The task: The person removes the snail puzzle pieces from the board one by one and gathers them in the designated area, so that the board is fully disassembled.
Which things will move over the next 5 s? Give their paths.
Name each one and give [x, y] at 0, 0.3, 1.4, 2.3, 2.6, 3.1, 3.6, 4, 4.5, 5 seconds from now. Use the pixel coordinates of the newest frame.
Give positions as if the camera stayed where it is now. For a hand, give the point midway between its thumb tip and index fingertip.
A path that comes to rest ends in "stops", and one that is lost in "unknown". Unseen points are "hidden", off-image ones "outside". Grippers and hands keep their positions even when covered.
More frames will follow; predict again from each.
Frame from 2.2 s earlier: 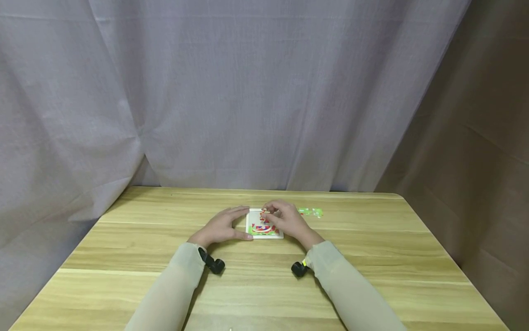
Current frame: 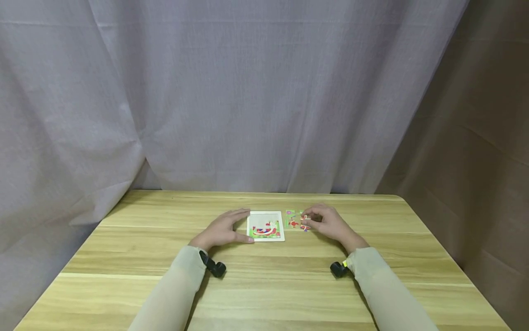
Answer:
snail puzzle edge piece with red and white patch: [274, 225] [274, 225] [274, 225] [274, 225] [273, 225] [274, 225] [274, 224] [273, 223] [280, 221] [300, 221]
right hand: [310, 219] [312, 220] [312, 219] [279, 223] [279, 224] [280, 225] [280, 224] [280, 222] [288, 219] [308, 218]

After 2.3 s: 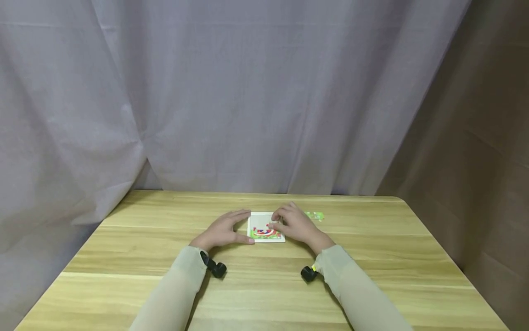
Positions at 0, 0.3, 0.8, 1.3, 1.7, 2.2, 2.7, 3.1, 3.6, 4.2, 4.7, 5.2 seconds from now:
snail puzzle edge piece with red and white patch: [273, 225] [273, 226] [274, 225] [274, 225] [274, 224] [280, 221] [300, 222] [321, 223] stops
right hand: [280, 224] [280, 225] [280, 226] [281, 224] [281, 223] [289, 220] [308, 219] [330, 221] stops

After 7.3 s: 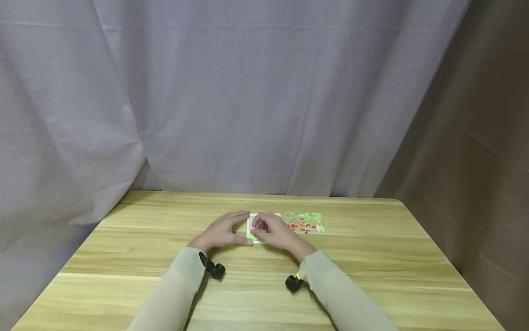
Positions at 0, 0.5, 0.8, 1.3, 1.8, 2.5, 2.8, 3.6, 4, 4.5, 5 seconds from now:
green snail puzzle corner piece with small red patch: [253, 235] [254, 234] [253, 232] [254, 232] [254, 232] [268, 230] [283, 235] [292, 238] stops
right hand: [261, 229] [261, 229] [261, 229] [262, 227] [262, 227] [277, 227] [291, 231] [299, 234] stops

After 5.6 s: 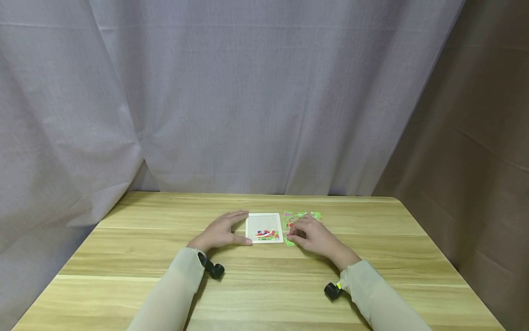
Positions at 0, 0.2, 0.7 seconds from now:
right hand: [298, 237] [298, 237] [289, 230]

